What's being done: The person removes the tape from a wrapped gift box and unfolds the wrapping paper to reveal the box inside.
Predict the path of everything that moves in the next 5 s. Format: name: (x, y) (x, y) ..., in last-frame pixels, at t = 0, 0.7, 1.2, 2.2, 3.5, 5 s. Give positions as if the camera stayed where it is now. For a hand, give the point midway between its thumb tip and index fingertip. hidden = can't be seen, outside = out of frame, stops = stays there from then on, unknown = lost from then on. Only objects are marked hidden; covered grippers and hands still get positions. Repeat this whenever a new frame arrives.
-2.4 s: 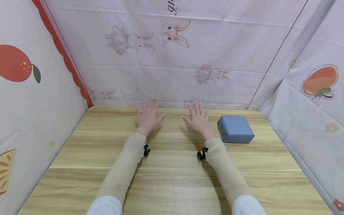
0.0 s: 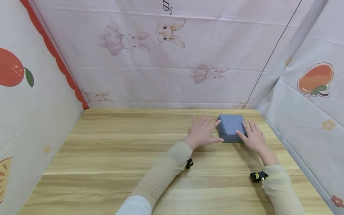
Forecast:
blue gift box: (232, 128) (232, 128) (228, 130) (212, 131) (188, 132) (182, 133)
blue wrapping paper: (232, 128) (232, 128) (228, 130) (212, 131) (188, 132) (182, 133)
right hand: (236, 126) (237, 127) (233, 128) (217, 130) (192, 131) (191, 132)

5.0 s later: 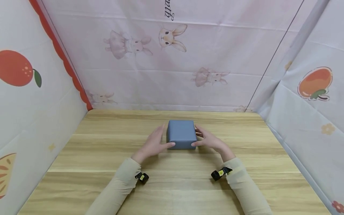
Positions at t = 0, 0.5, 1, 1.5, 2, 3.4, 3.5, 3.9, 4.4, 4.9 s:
blue gift box: (182, 134) (182, 134) (182, 134) (186, 129) (187, 129) (182, 134) stops
blue wrapping paper: (182, 134) (182, 134) (182, 134) (186, 129) (187, 129) (182, 134) stops
right hand: (191, 133) (190, 136) (191, 133) (196, 126) (197, 123) (191, 128) (191, 128) (192, 130) (187, 136) (185, 139)

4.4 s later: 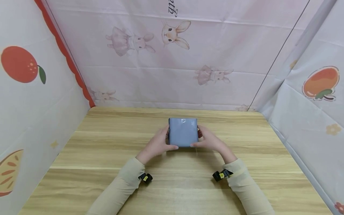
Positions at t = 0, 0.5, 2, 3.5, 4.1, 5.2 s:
right hand: (189, 134) (187, 138) (187, 126) (179, 126) (179, 122) (180, 118)

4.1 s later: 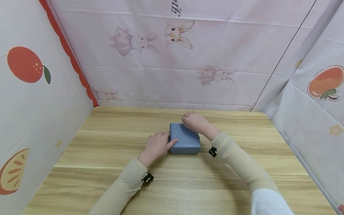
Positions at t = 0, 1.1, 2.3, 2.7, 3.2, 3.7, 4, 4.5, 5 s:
right hand: (182, 122) (183, 118) (194, 131) (194, 133) (195, 133) (196, 134) (197, 134) (200, 134) (204, 135)

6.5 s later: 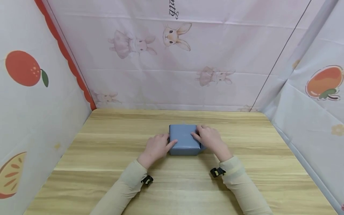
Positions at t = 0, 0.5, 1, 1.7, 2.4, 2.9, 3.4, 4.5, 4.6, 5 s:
left hand: (170, 141) (169, 139) (169, 134) (167, 133) (164, 134) (160, 134) (157, 134) (169, 127) stops
right hand: (193, 134) (192, 133) (192, 133) (192, 133) (192, 133) (192, 134) (192, 133) (193, 130) (193, 128) (191, 127)

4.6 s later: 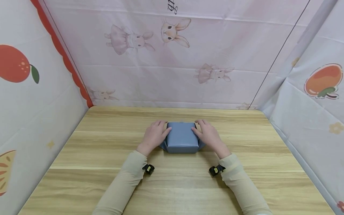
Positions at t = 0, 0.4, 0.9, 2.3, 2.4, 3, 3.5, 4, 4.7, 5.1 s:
blue wrapping paper: (182, 137) (182, 137) (182, 137) (182, 149) (182, 150) (184, 167) stops
left hand: (167, 124) (168, 124) (168, 124) (168, 141) (168, 145) (168, 183) (171, 181) (172, 177) (164, 173) (164, 170)
right hand: (191, 126) (190, 124) (190, 123) (194, 142) (196, 146) (201, 176) (190, 178) (190, 175) (200, 172) (199, 167)

